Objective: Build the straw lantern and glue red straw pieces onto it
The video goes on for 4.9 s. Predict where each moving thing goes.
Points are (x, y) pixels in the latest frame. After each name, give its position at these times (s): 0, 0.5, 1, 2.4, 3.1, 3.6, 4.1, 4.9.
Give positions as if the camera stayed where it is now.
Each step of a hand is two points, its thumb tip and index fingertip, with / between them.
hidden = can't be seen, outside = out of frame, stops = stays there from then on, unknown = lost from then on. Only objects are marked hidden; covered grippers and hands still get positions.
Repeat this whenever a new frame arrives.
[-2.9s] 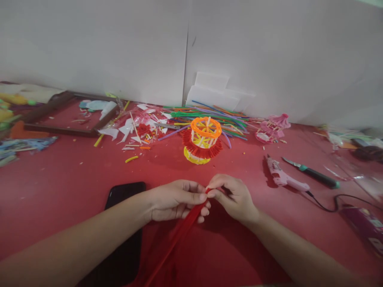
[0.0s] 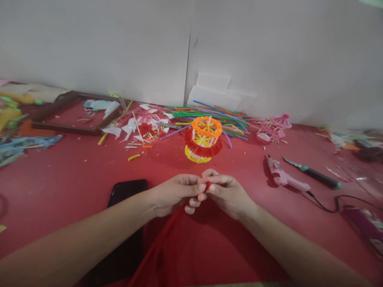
bundle of long red pipe cleaners: (169, 234) (163, 241) (161, 239) (183, 194) (183, 193) (183, 193) (183, 193) (177, 193)
left hand: (212, 188)/(203, 193) (206, 183)/(207, 192) (205, 181)/(204, 188) (201, 136)/(198, 136) (198, 136)/(198, 139) (200, 139)/(197, 143) (200, 138)/(198, 142) (200, 139)/(200, 143)
right hand: (210, 190)/(208, 181) (209, 176)/(206, 179) (210, 174)/(207, 176) (208, 120)/(206, 117) stops

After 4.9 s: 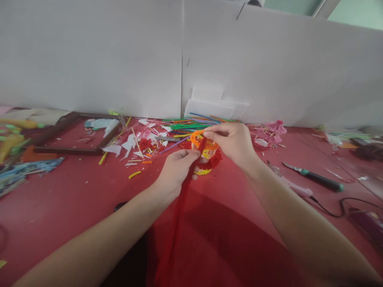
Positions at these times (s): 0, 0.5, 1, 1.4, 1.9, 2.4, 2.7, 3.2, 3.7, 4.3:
bundle of long red pipe cleaners: (180, 211) (182, 212) (183, 212) (182, 213) (176, 213) (175, 211) (178, 212) (178, 213) (175, 212) (155, 229)
left hand: (199, 154)/(199, 157) (198, 152)/(198, 154) (198, 153)/(198, 154) (200, 152)/(198, 155) (200, 153)/(203, 163) (202, 153)/(210, 158) (202, 152)/(209, 158) (203, 156)/(205, 160) (196, 154)/(198, 159) (176, 175)/(176, 181)
right hand: (205, 133)/(202, 131) (205, 133)/(204, 130) (204, 132)/(204, 130) (204, 132)/(205, 130) (205, 132)/(205, 130) (205, 132)/(205, 130) (205, 132)/(205, 130) (205, 132)/(205, 130) (224, 118)/(223, 110) (203, 161)/(227, 130)

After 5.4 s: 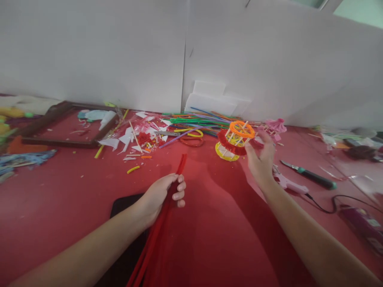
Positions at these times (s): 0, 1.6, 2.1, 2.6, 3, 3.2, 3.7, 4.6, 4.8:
bundle of long red pipe cleaners: (157, 227) (165, 229) (166, 229) (167, 234) (166, 236) (166, 236) (167, 238) stops
scissors with red and yellow handles: (188, 135) (251, 210) (243, 211) (236, 212) (229, 213) (229, 212) (226, 210) (222, 204) (220, 202)
left hand: (179, 176)/(180, 182) (185, 178)/(183, 187) (186, 183)/(187, 192) (189, 184)/(190, 195) (185, 184)/(191, 191) (187, 185)/(189, 193) (185, 184)/(187, 193) (187, 184)/(186, 195) (186, 185)/(184, 193)
right hand: (248, 146)/(259, 134) (245, 216)/(259, 231) unknown

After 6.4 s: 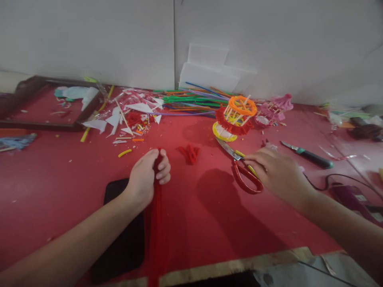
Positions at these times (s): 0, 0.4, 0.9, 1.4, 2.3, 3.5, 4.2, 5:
bundle of long red pipe cleaners: (156, 219) (158, 203) (161, 212) (159, 219) (156, 222) (154, 225) (150, 228) (141, 235)
bunch of short red pipe cleaner cuttings: (190, 153) (189, 152) (183, 140) stops
single short red pipe cleaner piece: hidden hidden hidden (175, 147) (186, 158) (180, 159) (179, 163) hidden
left hand: (161, 153)/(164, 157) (148, 149)/(147, 152) (159, 147)/(160, 151) (163, 149)/(170, 155) (180, 161)/(181, 173) (177, 160)/(184, 172) (180, 162)/(182, 174) (194, 182)/(186, 184)
right hand: (248, 161)/(242, 162) (193, 165)/(196, 145) (178, 140)/(180, 134) (173, 147)/(174, 149) (179, 165)/(183, 163) (181, 161)/(181, 158) (180, 165)/(177, 159) (190, 181)/(189, 183)

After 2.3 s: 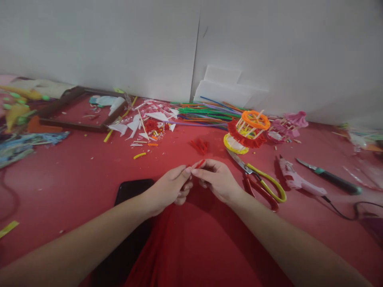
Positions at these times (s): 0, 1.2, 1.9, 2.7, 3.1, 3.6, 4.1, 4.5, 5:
bundle of long red pipe cleaners: (165, 227) (162, 230) (158, 232) (149, 238) (120, 188) (171, 126) (174, 138) (185, 135) (186, 136)
single short red pipe cleaner piece: (199, 164) (192, 165) (191, 168) hidden hidden hidden hidden hidden hidden
left hand: (192, 167)/(192, 179) (189, 166)/(195, 179) (191, 168)/(193, 180) (206, 189)/(197, 191) (188, 161)/(194, 168) (190, 160)/(191, 155) (190, 160)/(190, 162) (197, 168)/(196, 171) (197, 170)/(198, 174)
right hand: (192, 170)/(194, 169) (193, 167)/(193, 164) (192, 170)/(189, 165) (201, 188)/(199, 190) (204, 170)/(208, 170) (190, 168)/(191, 172) (192, 181)/(192, 159) (191, 187)/(186, 162) (190, 186)/(187, 162)

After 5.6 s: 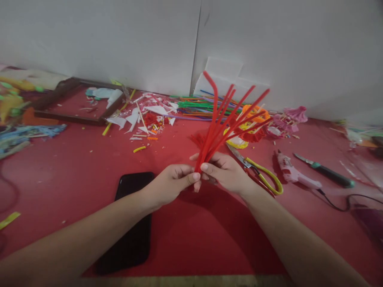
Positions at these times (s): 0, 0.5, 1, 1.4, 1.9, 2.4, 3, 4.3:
bundle of long red pipe cleaners: (214, 134) (215, 137) (212, 140) (209, 144) (210, 146) (212, 147) (220, 151) (220, 153)
scissors with red and yellow handles: (253, 168) (253, 168) (253, 168) (252, 168) (252, 169) (262, 204) (253, 204) (252, 208)
left hand: (202, 174)/(197, 190) (198, 177)/(192, 172) (202, 178)/(200, 172) (202, 178)/(206, 163) (204, 179)/(207, 161) (205, 182)/(208, 163) (209, 189)/(212, 172) (209, 200)/(215, 182)
right hand: (199, 164)/(193, 164) (194, 165)/(200, 171) (203, 159)/(211, 162) (258, 177)/(261, 183) (262, 186)/(263, 180) (255, 211)/(275, 226) (245, 219)/(268, 223) (239, 220)/(262, 228)

